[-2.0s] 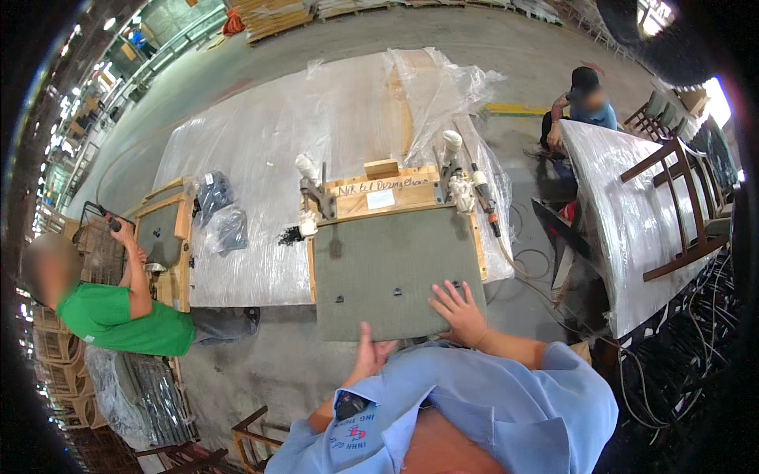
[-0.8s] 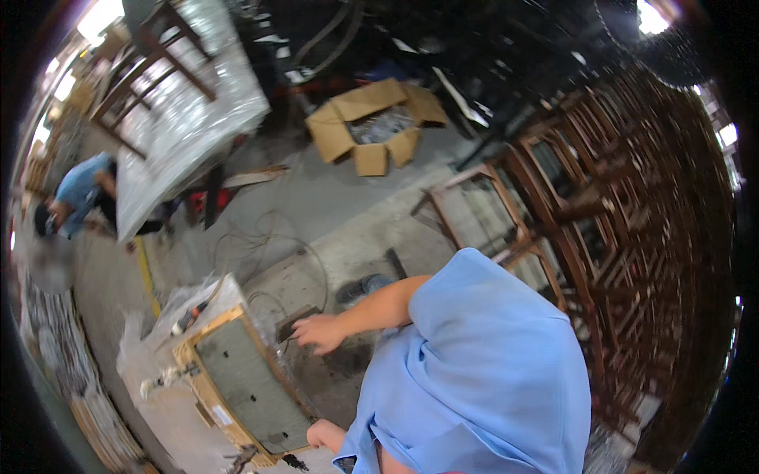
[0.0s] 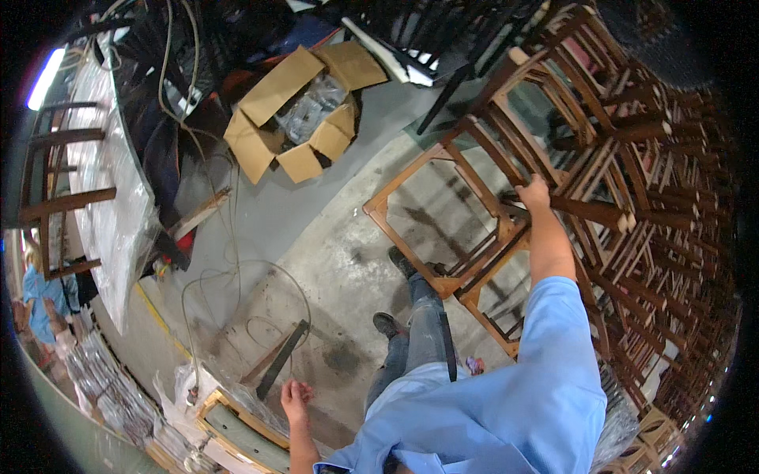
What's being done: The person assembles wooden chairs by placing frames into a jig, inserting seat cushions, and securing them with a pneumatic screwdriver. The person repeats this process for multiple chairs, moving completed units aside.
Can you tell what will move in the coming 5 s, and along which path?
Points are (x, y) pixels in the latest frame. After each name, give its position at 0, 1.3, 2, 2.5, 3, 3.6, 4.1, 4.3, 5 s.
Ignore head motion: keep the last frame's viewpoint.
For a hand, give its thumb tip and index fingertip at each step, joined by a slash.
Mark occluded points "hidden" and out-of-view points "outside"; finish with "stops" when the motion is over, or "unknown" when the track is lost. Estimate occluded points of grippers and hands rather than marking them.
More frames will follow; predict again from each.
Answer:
brown wooden chair frame: (540, 160) (345, 355) (240, 464) (226, 468) outside outside outside outside outside
left hand: (297, 382)/(300, 381) (372, 406)/(373, 403) (287, 391)/(283, 394) (273, 396)/(263, 397) (300, 415)/(295, 420) outside/(327, 473) outside/(318, 473) outside/(324, 470) outside/(323, 469)
right hand: (518, 188)/(534, 175) (329, 287)/(334, 269) (211, 362)/(216, 349) (219, 320)/(239, 314) (264, 252)/(273, 243) (211, 389)/(231, 387) (207, 410)/(220, 410) stops

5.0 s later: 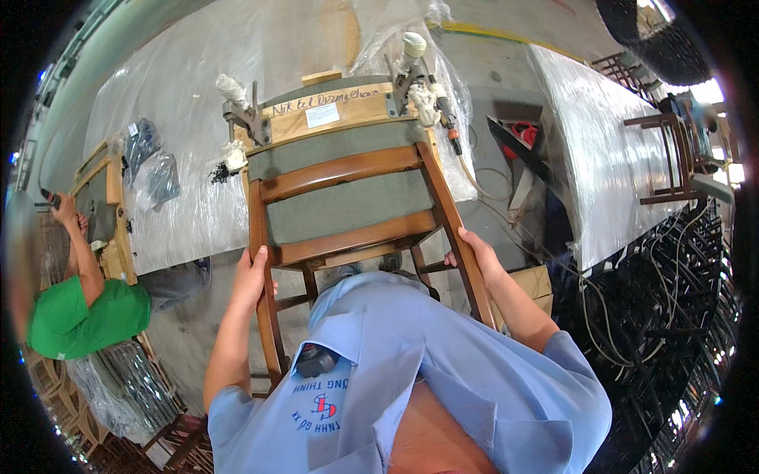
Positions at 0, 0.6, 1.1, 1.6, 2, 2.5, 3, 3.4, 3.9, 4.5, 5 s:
brown wooden chair frame: (356, 243) (348, 239) (355, 252) (347, 242) (349, 243) (359, 242) (359, 241) (359, 242) (359, 239) (356, 230) (371, 235)
metal toggle clamp with white wrapped handle: (242, 116) (242, 116) (242, 116) (242, 116) (242, 116) (263, 121) (278, 128) (291, 128) (251, 140) stops
metal toggle clamp with white wrapped handle: (412, 77) (412, 77) (412, 77) (412, 77) (412, 77) (412, 77) (412, 77) (412, 77) (412, 77) (403, 99) (404, 103)
left hand: (263, 247)/(263, 248) (266, 201)/(267, 218) (274, 225)/(277, 236) (263, 199)/(274, 212) (265, 203)/(268, 213) (281, 200)/(286, 210) (282, 202)/(285, 218) (285, 203)/(288, 220) (273, 199)/(283, 207) (338, 189)/(333, 191) (380, 153)/(376, 151)
right hand: (462, 229)/(451, 244) (332, 147)/(340, 123) (333, 173)/(340, 142) (323, 154)/(330, 125) (320, 149)/(330, 121) (234, 60)/(250, 65) (248, 74)/(265, 79) (265, 75)/(273, 76) (397, 27)/(414, 7) (370, 42)/(373, 53) (379, 57)/(385, 63)

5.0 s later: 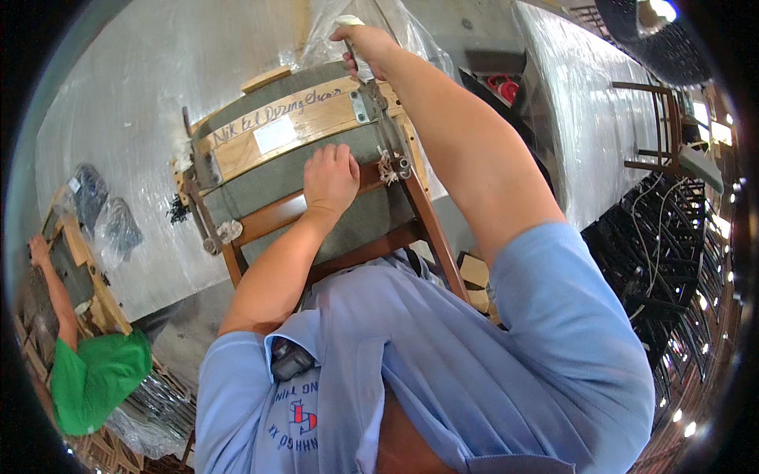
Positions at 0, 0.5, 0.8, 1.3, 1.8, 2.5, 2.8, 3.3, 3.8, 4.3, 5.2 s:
brown wooden chair frame: (353, 255) (356, 252) (351, 264) (336, 268) (340, 264) (339, 263) (338, 262) (340, 258) (342, 258) (345, 249) (344, 245)
left hand: (349, 159)/(344, 159) (349, 151)/(342, 152) (305, 193)/(301, 192) (237, 248)/(231, 248) (239, 243)/(243, 240) (246, 249)/(246, 247) (243, 245)/(241, 243) (247, 248)/(241, 247) (244, 245)/(242, 240) (245, 241)/(242, 238) (244, 242)/(247, 234)
right hand: (332, 39)/(341, 43) (342, 36)/(361, 60) (424, 167)/(426, 175) (398, 192)/(401, 195) (403, 183)/(412, 183) (411, 190)/(417, 190) (405, 188)/(410, 188) (409, 188)/(419, 184) (405, 183)/(412, 187) (431, 176)/(423, 186) (427, 177)/(419, 179)

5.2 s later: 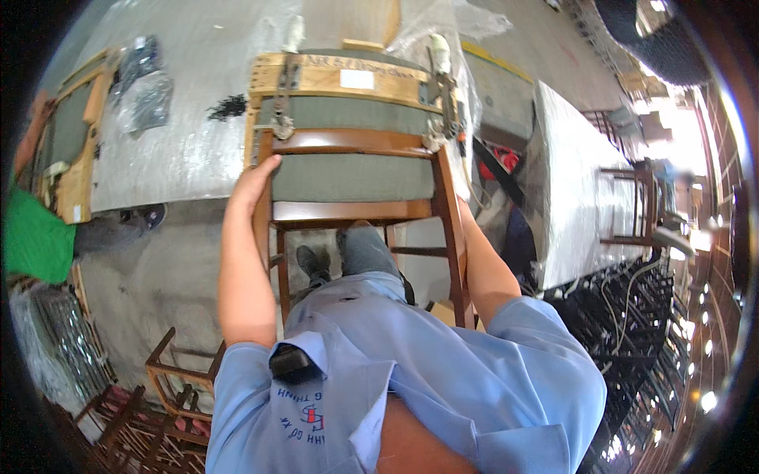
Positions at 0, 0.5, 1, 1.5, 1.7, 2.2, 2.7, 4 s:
pneumatic screwdriver with long bit: (459, 128) (459, 128) (459, 128) (459, 128) (459, 128) (459, 128) (457, 122) (502, 170)
small black screws: hidden hidden hidden hidden hidden (226, 112) (230, 113) (205, 123)
left hand: (278, 156)/(272, 164) (280, 153)/(271, 163) (286, 148)/(272, 157) (267, 150)/(264, 157) (248, 151)/(248, 165) (208, 161)/(204, 162) (218, 126)/(212, 121) (193, 127)/(199, 120)
right hand: (444, 184)/(434, 186) (442, 167)/(435, 169) (445, 180)/(441, 181) (681, 309)/(699, 313) (694, 310)/(708, 316) (544, 124)/(528, 112) (447, 139)/(459, 134) (509, 167)/(490, 163)

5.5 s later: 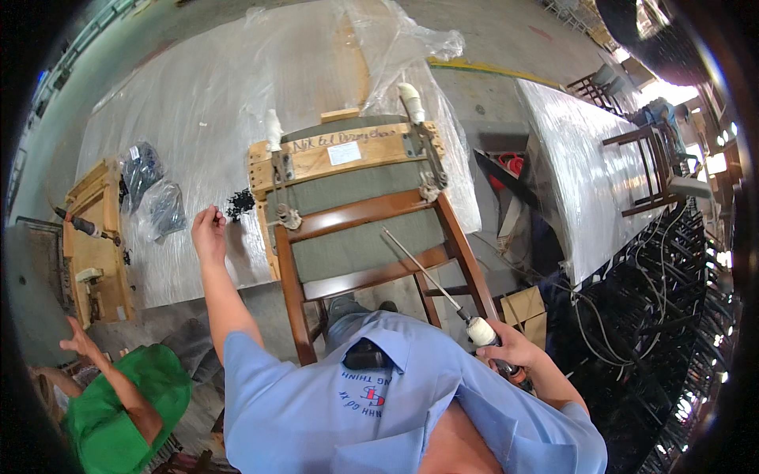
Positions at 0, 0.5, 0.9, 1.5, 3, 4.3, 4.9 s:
pneumatic screwdriver with long bit: (484, 335) (489, 387) (471, 395) (420, 350) (390, 230) (399, 215) (405, 229)
small black screws: (217, 217) (377, 288) (402, 280) (389, 258) (396, 269) (405, 272) (409, 271)
left hand: (212, 209)/(211, 209) (357, 271)/(356, 266) (382, 266)/(384, 263) (352, 248)/(354, 255) (360, 265)/(364, 261) (366, 272)/(372, 267) (370, 272)/(374, 267)
right hand: (478, 353)/(475, 337) (498, 395)/(490, 391) (472, 400)/(468, 397) (427, 358)/(417, 353) (441, 337)/(420, 331) (452, 333)/(424, 328) (454, 331)/(432, 324)

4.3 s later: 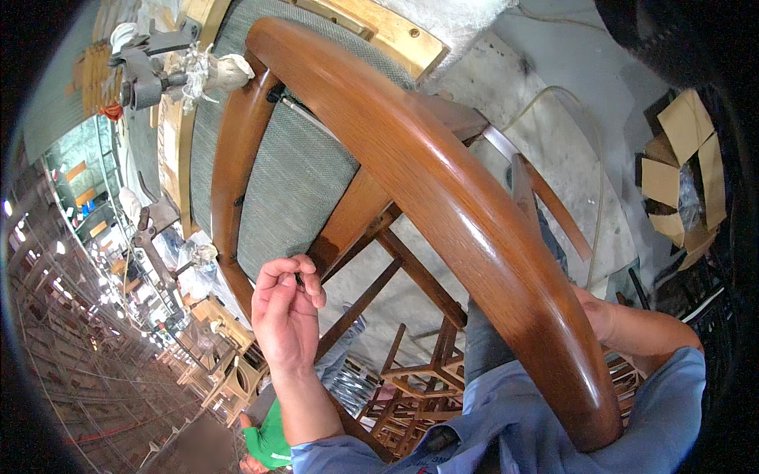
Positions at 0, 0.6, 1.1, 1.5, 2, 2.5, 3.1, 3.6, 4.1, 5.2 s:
pneumatic screwdriver with long bit: (306, 114) (325, 132) (337, 138) (520, 273) (505, 353) (479, 348) (501, 340) (427, 345) (413, 349) (410, 341)
small black screws: (299, 280) (297, 285) (305, 281) (315, 276) (285, 262) (267, 257) (296, 274) (288, 265) (290, 263) (270, 261)
left hand: (286, 279)/(290, 264) (284, 281)/(288, 266) (292, 281)/(298, 265) (303, 270)/(306, 260) (272, 261)/(272, 242) (255, 253)/(265, 250) (290, 261)/(296, 274) (289, 251)/(299, 257) (288, 249)/(301, 257) (266, 254)/(264, 244)
right hand: (542, 313)/(494, 291) (534, 325)/(490, 301) (531, 316)/(489, 297) (534, 291)/(515, 286) (499, 385)/(500, 355) (476, 375)/(474, 351) (501, 367)/(494, 338) (424, 371)/(416, 344) (410, 374)/(401, 349) (404, 366)/(395, 343)

